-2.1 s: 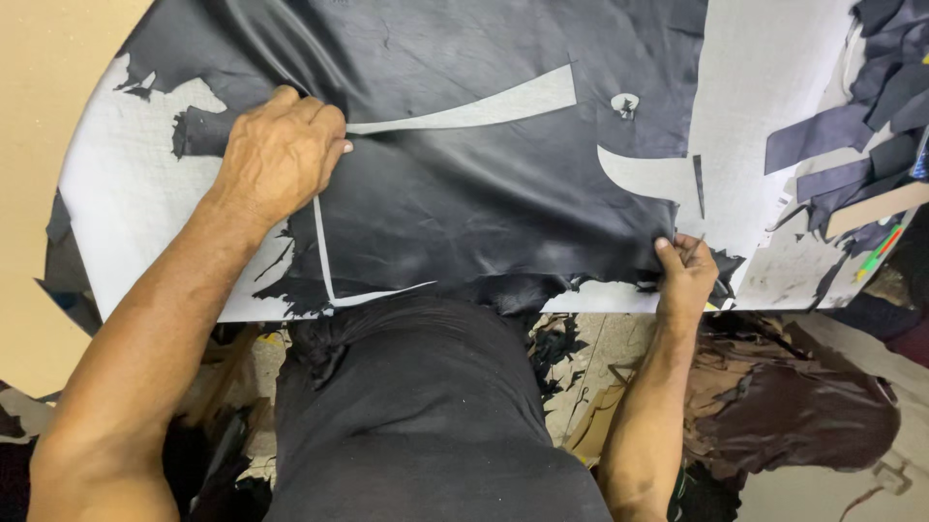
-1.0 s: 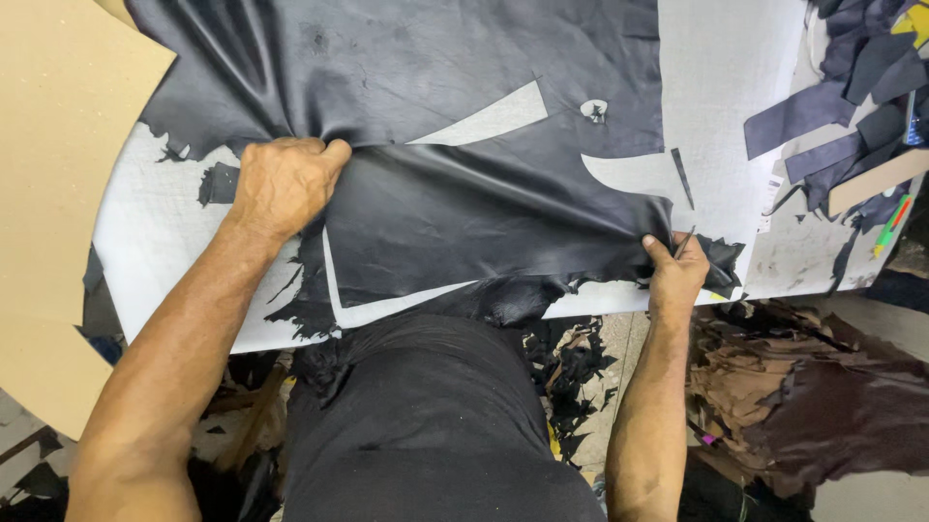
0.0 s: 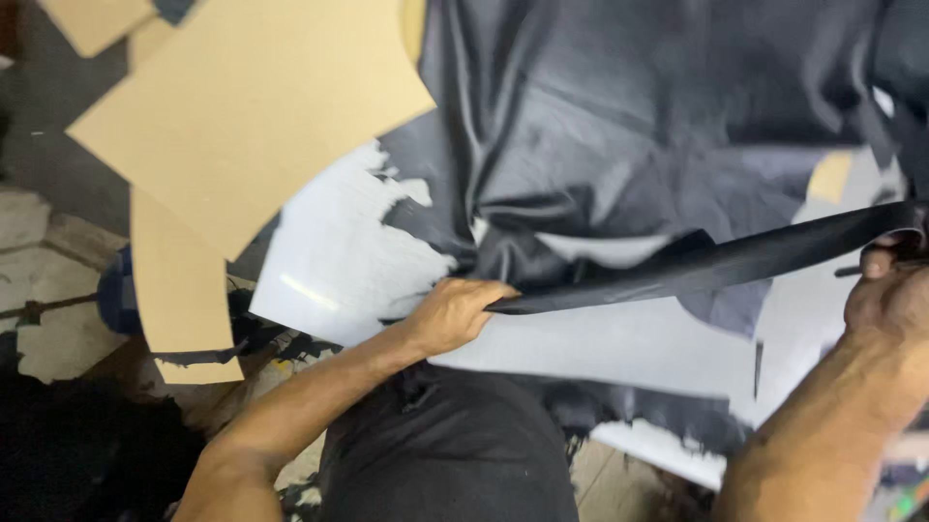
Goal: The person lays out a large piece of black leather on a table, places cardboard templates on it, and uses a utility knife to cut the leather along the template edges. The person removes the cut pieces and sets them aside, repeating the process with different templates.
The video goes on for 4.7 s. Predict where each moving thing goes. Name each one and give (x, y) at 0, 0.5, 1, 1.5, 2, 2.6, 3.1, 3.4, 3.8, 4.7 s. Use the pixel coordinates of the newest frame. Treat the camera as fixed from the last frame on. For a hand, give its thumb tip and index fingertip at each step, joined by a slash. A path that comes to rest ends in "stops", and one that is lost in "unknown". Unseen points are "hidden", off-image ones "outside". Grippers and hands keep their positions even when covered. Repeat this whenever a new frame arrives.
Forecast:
large black leather hide: (639, 101) (639, 101) (639, 101) (569, 218) (565, 215) (614, 157) (585, 162) (584, 170) (555, 253) (489, 290)
cut black leather panel: (711, 261) (269, 64) (261, 139) stops
silver utility knife: (864, 268) outside (828, 403) (742, 428) (789, 415) (725, 496) (765, 269) (783, 268) (699, 435) (751, 349)
left hand: (497, 308)/(514, 288) (198, 138)/(139, 90) (325, 238)/(317, 217) (472, 374)/(464, 363) (468, 330)/(460, 315) (399, 303)/(382, 303) (380, 231)/(330, 219) (373, 222)/(356, 225) (344, 277)/(321, 271) (302, 256)/(274, 247)
right hand: (892, 219)/(889, 214) outside (804, 402)/(826, 398) (721, 425)/(741, 430) (767, 415)/(783, 420) (713, 493)/(730, 498) (736, 276)/(764, 277) (748, 273)/(752, 285) (677, 430)/(673, 441) (743, 356)/(768, 359)

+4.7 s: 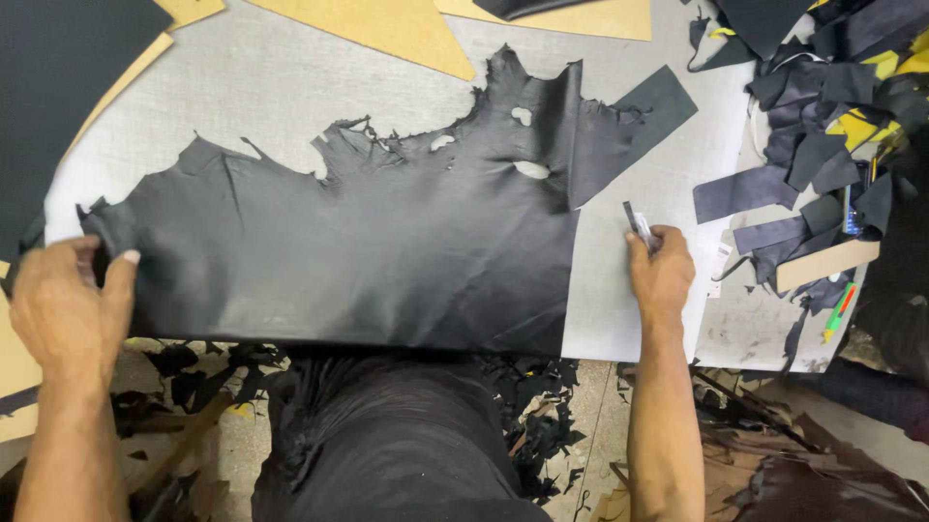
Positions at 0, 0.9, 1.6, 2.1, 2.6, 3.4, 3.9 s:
large black leather hide: (363, 246) (357, 250) (507, 325) (404, 212) (410, 221) (439, 217) (439, 217)
silver utility knife: (640, 226) (529, 114) (822, 299) (663, 70) (631, 29) outside (726, 55)
triangular black leather piece: (530, 6) (530, 6) (530, 6) (530, 6) (530, 6) outside outside
rectangular dark leather strip: (646, 116) (646, 116) (646, 116) (646, 116) (786, 63) outside outside
left hand: (129, 263)/(93, 262) (143, 229)/(100, 212) (267, 325)/(266, 322) (182, 97)/(152, 76) (460, 155)/(450, 121) outside (412, 7)/outside
right hand: (633, 235)/(659, 231) (524, 136)/(546, 94) (788, 296)/(789, 302) (664, 72)/(682, 55) (827, 27)/(822, 20) outside (721, 60)/(738, 38)

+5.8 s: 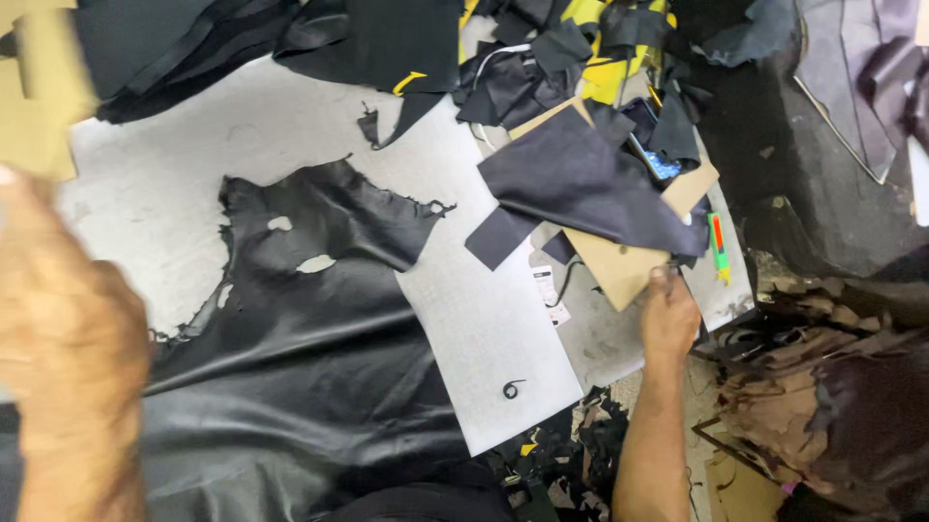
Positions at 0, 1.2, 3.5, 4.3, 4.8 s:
large black leather hide: (261, 391) (261, 391) (261, 391) (273, 397) (327, 361)
silver utility knife: (671, 276) (609, 324) (609, 325) (427, 211) (409, 173)
short labelled cardboard template: (36, 87) (586, 228) stops
triangular black leather piece: (588, 186) (550, 138) stops
narrow rectangular cardboard template: (610, 246) (610, 294) stops
left hand: (157, 213)/(117, 160) (600, 26)/(587, 8) unknown
right hand: (663, 271)/(664, 268) (605, 330)/(613, 328) (612, 338)/(618, 336) (405, 208)/(426, 147) (434, 165)/(445, 150)

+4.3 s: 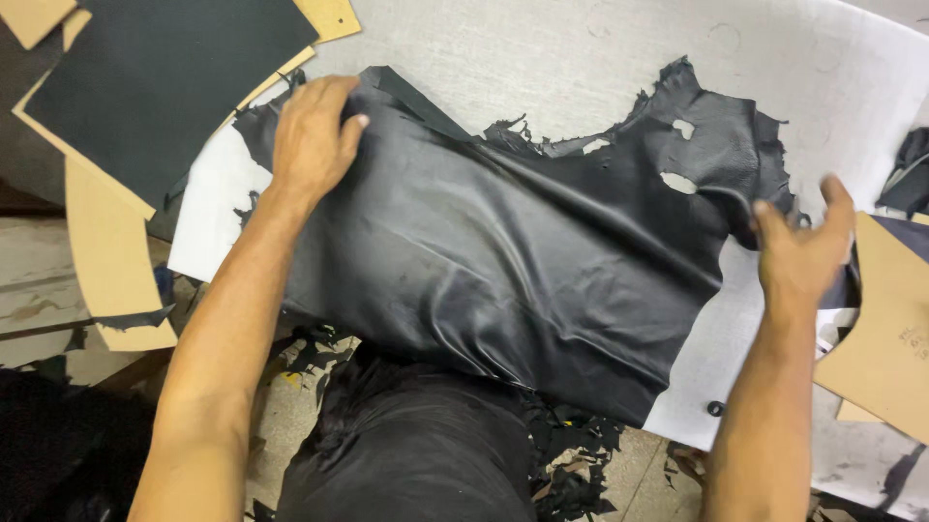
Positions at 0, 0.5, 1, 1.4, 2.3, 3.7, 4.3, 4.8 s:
large black leather hide: (486, 246) (548, 256) (539, 211) (524, 208) (497, 225) (514, 212) stops
silver utility knife: (798, 220) (821, 179) (845, 135) (820, 357) (849, 290) stops
left hand: (366, 113)/(360, 69) (402, 130)/(393, 110) (365, 58)/(368, 16) (312, 193)/(284, 197) (575, 244)/(546, 175) (447, 165)/(424, 101) (440, 162)/(414, 104) (370, 245)/(350, 187)
right hand: (757, 200)/(831, 168) (860, 191)/(875, 187) (818, 144)/(831, 142) (764, 365)/(789, 374) (683, 410)/(689, 413) (632, 113)/(667, 52) (598, 341)/(665, 325) (660, 376)/(723, 371)

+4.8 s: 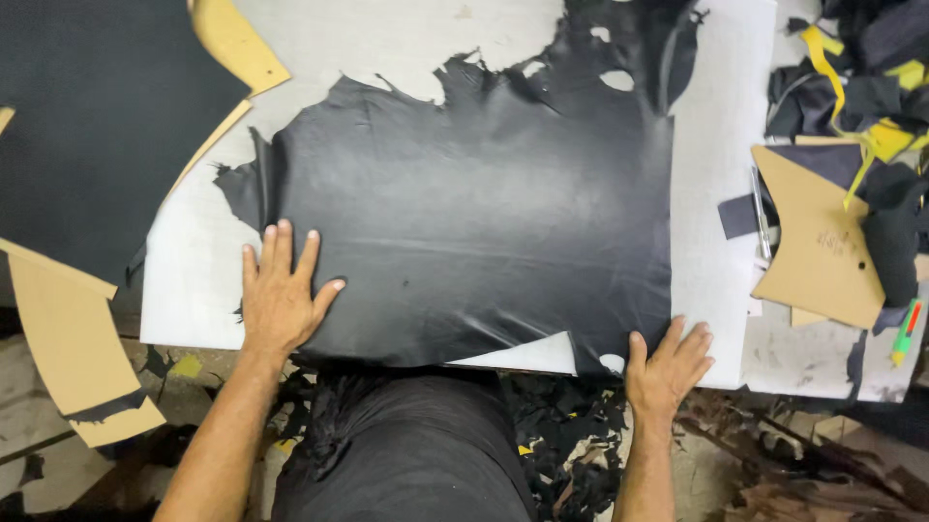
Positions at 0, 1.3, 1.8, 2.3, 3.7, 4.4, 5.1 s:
large black leather hide: (472, 218) (472, 218) (472, 218) (472, 218) (472, 218) (472, 218) (469, 188)
long curved cardboard template: (58, 270) (58, 270) (55, 271) outside (513, 196) (522, 177) (528, 224)
left hand: (340, 279)/(309, 229) (167, 197)/(134, 187) (30, 252)/(6, 241) outside (431, 237)/(424, 192) (436, 223)/(425, 183) (449, 81)/(432, 78)

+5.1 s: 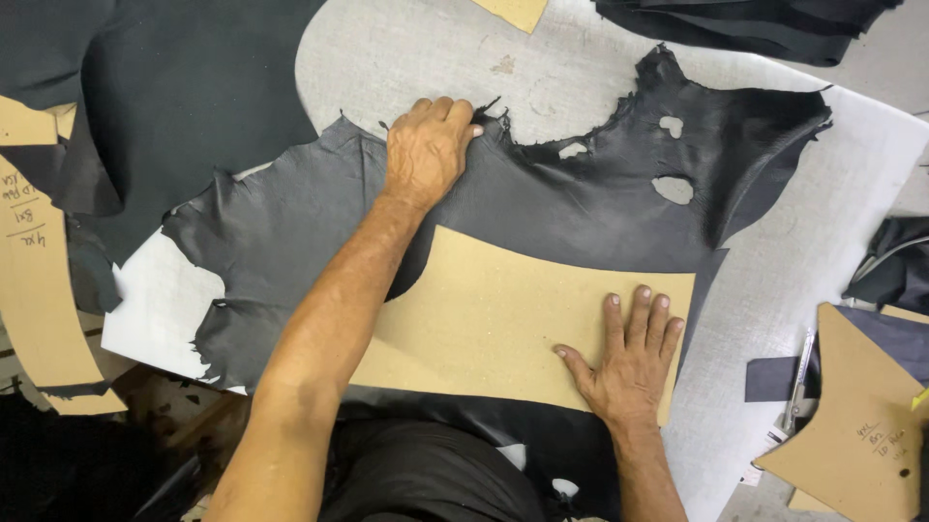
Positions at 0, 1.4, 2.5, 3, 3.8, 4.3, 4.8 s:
large black leather hide: (479, 246) (458, 282) (452, 306) (437, 307) stops
silver utility knife: (798, 377) (798, 377) (798, 377) (798, 377) (798, 377) (798, 377) (807, 341)
long curved cardboard template: (523, 326) (523, 300) (401, 422) (401, 422) (496, 394) (501, 394) (475, 422)
left hand: (483, 125)/(463, 118) (359, 293)/(339, 254) (256, 351)/(256, 350) (232, 373)/(202, 362) (355, 327)/(317, 284) (352, 325)/(315, 283) (482, 333)/(465, 264)
right hand: (562, 352)/(615, 299) (581, 293)/(647, 248) (672, 479)/(678, 487) (622, 494)/(643, 494) (615, 377)/(647, 355) (619, 377)/(653, 356) (798, 354)/(813, 341)

